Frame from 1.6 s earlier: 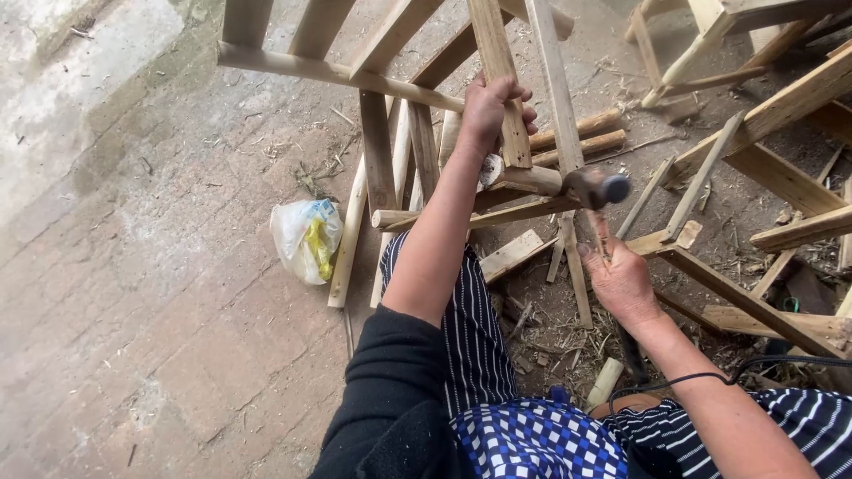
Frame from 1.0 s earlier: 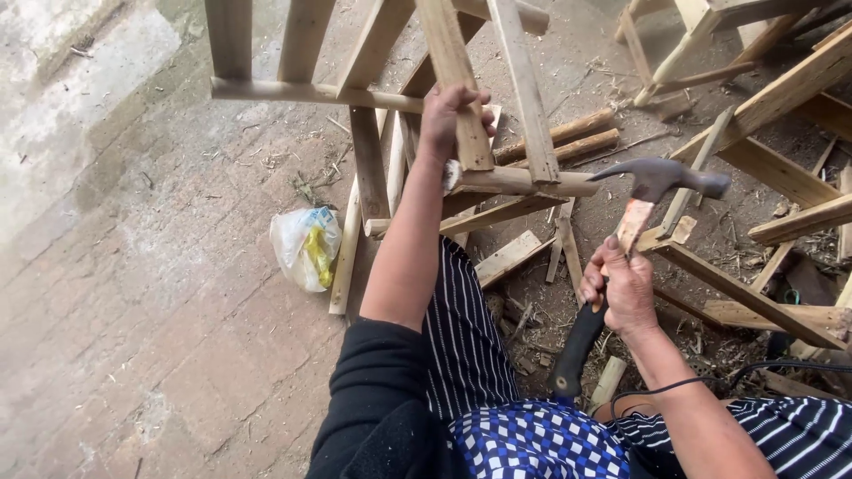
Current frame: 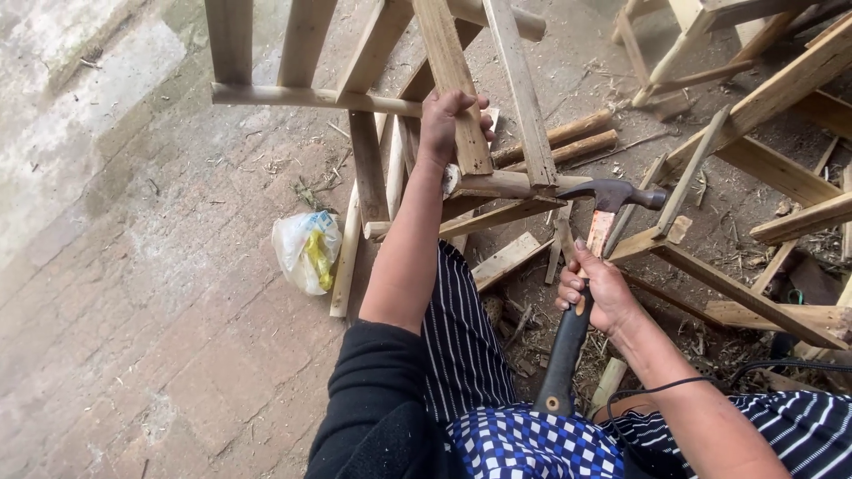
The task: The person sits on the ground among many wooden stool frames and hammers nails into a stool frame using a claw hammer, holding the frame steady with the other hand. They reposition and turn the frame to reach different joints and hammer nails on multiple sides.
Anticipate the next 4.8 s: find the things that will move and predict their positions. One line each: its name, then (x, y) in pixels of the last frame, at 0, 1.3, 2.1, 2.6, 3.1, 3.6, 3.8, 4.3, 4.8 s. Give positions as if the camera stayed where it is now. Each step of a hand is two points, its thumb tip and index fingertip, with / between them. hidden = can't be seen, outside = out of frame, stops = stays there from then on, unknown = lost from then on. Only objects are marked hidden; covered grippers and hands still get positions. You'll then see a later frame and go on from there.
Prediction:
claw hammer with black grip: (586, 279) (603, 275) (594, 272) (613, 275) (628, 274) (590, 275) (590, 274) (602, 273) (615, 274)
left hand: (463, 103)/(464, 84) (468, 104)/(466, 87) (497, 96)/(494, 84) (505, 101)/(503, 82) (509, 103)/(507, 84) (507, 99)/(504, 82) (497, 98)/(495, 87) (496, 98)/(494, 88) (501, 104)/(496, 86)
right hand: (584, 240)/(576, 263) (590, 240)/(590, 260) (576, 245)/(581, 268) (586, 244)/(592, 260) (595, 243)/(606, 261) (578, 248)/(582, 267) (575, 246)/(577, 265) (577, 248)/(584, 262) (585, 241)/(595, 264)

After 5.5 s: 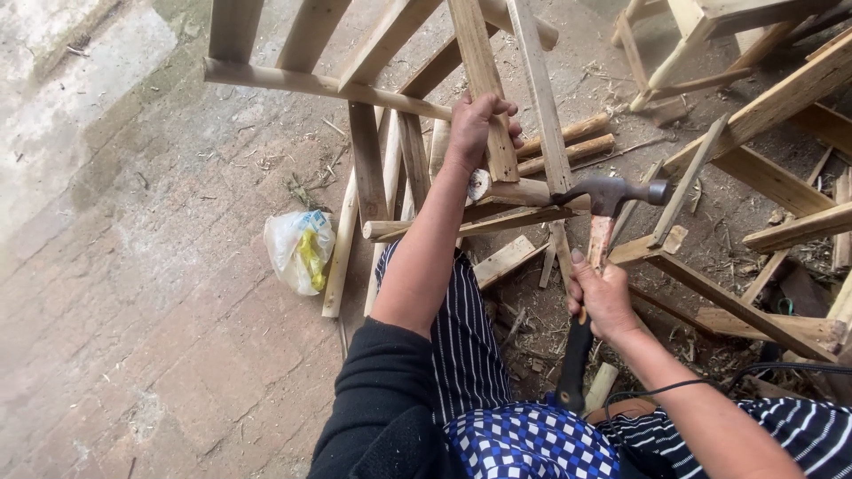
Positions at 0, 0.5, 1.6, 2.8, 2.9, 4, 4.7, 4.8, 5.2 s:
claw hammer with black grip: (591, 282) (578, 284) (582, 293) (592, 286) (589, 286) (563, 271) (577, 275) (576, 276) (586, 271)
left hand: (500, 103)/(491, 89) (472, 109)/(476, 94) (501, 107)/(501, 94) (524, 154)/(507, 135) (524, 186)/(512, 147) (503, 155)/(479, 138) (504, 149)/(480, 138) (502, 149)/(482, 133) (508, 155)/(487, 142)
right hand: (575, 247)/(576, 274) (570, 254)/(567, 277) (564, 260)/(567, 277) (572, 244)/(576, 271) (567, 242)/(572, 269) (548, 233)/(552, 255) (565, 250)/(569, 235) (562, 255)/(569, 239) (563, 257)/(579, 245)

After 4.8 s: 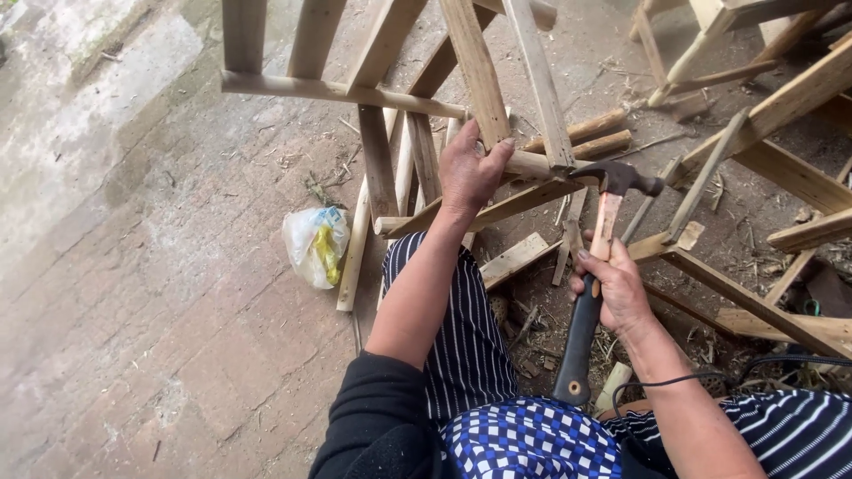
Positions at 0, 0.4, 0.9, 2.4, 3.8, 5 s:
claw hammer with black grip: (595, 270) (605, 265) (609, 269) (648, 292) (654, 305) (616, 275)
small wooden chair frame: (419, 104) (422, 107) (423, 106) (397, 118) (375, 143) (434, 151)
left hand: (515, 142)/(496, 127) (522, 148)/(501, 136) (527, 155)/(507, 141) (446, 171)/(433, 145) (418, 165)/(412, 172) (504, 197)/(478, 191)
right hand: (580, 249)/(588, 233) (581, 251)/(597, 239) (581, 259)/(599, 244) (623, 291)/(627, 276) (630, 299)/(634, 288) (595, 255)/(602, 242)

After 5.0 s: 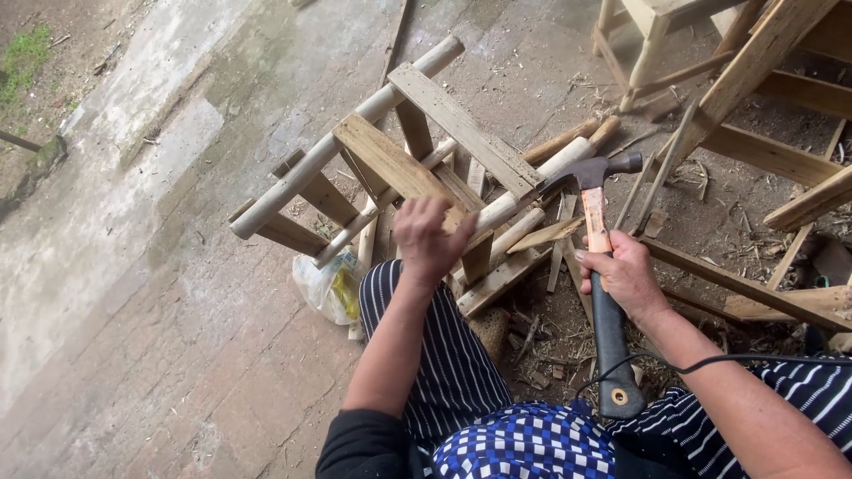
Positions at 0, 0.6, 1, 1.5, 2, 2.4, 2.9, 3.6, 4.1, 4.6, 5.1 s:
claw hammer with black grip: (603, 273) (591, 289) (601, 284) (607, 283) (607, 285) (609, 283) (597, 276) (603, 279) (601, 246) (579, 264) (567, 267)
small wooden chair frame: (406, 180) (407, 178) (406, 179) (406, 179) (401, 177) (400, 173) (401, 175) (407, 189) (406, 191) (399, 206) (401, 198)
left hand: (478, 212)/(453, 209) (500, 226)/(488, 215) (494, 228)/(487, 213) (498, 224)/(493, 214) (497, 228)/(490, 216) (497, 230)/(490, 216) (496, 221)/(492, 209) (476, 269)/(479, 211) (501, 238)/(480, 202) (503, 246)/(485, 200) (501, 239)/(482, 199)
right hand: (579, 255)/(586, 242) (564, 279)/(570, 261) (574, 270)/(580, 256) (573, 273)/(580, 256) (580, 282)/(582, 261) (584, 282)/(584, 259) (567, 267)/(570, 247) (576, 244)/(582, 246) (573, 214)/(581, 211) (559, 227)/(566, 232) (549, 237)/(557, 237)

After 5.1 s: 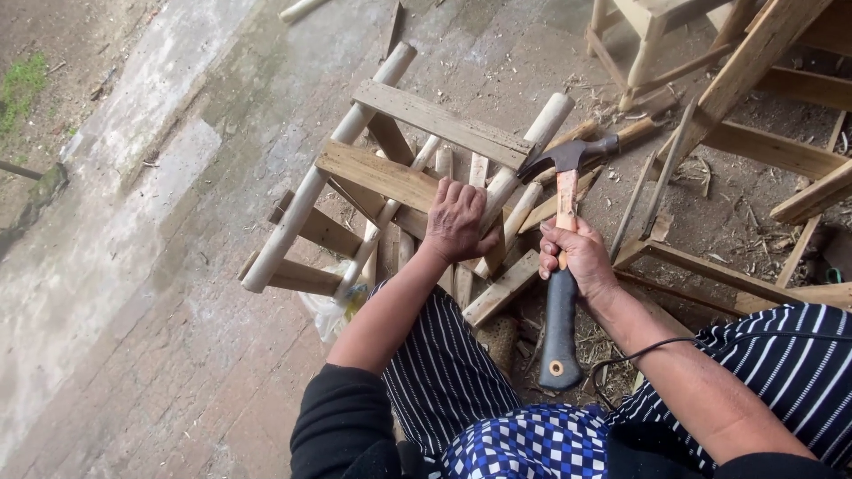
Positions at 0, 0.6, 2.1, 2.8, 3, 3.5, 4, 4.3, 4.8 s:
claw hammer with black grip: (563, 253) (579, 244) (646, 279) (642, 279) (644, 281) (664, 274) (668, 279) (659, 275) (646, 278)
small wooden chair frame: (399, 194) (403, 192) (376, 161) (352, 179) (353, 183) (398, 184) (427, 148) (413, 148) (413, 147)
left hand: (499, 230)/(478, 192) (497, 227)/(482, 190) (386, 159)/(364, 125) (292, 161)/(301, 164) (279, 152)/(293, 157) (334, 103)/(348, 116) (403, 122)/(374, 110) (401, 157)/(371, 131) (402, 150)/(394, 176)
right hand: (544, 224)/(552, 224) (560, 213)/(568, 211) (618, 265)/(621, 256) (615, 269)/(615, 261) (620, 271)/(618, 259) (637, 265)/(638, 254) (642, 265)/(642, 252) (632, 262)/(631, 251) (620, 264)/(615, 251)

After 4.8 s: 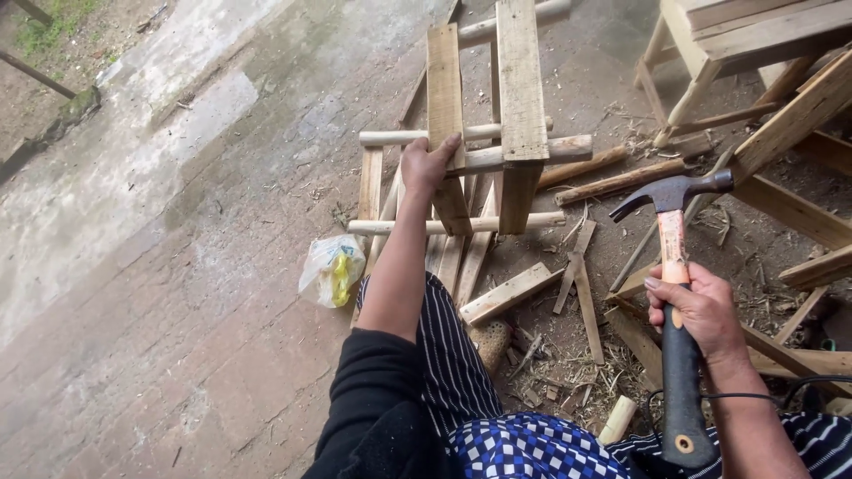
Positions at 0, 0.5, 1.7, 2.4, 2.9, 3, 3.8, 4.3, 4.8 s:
claw hammer with black grip: (676, 303) (663, 321) (643, 316) (669, 285) (698, 302) (716, 306) (703, 312) (709, 318) (712, 327)
small wooden chair frame: (469, 136) (476, 157) (482, 154) (478, 154) (475, 149) (477, 150) (473, 154) (475, 164) (471, 158)
left hand: (458, 135)/(442, 160) (482, 170)/(459, 177) (492, 174)/(469, 185) (485, 174)/(463, 182) (543, 210)/(520, 169) (545, 211)/(517, 176) (530, 161)/(524, 194) (445, 143)/(447, 143) (463, 122)/(463, 114)
right hand: (654, 285)/(650, 273) (633, 303)/(636, 292) (625, 276)/(631, 274) (650, 264)/(653, 249) (684, 281)/(674, 261) (704, 298)/(683, 271) (696, 288)/(680, 278) (695, 296)/(688, 287) (702, 299)/(693, 293)

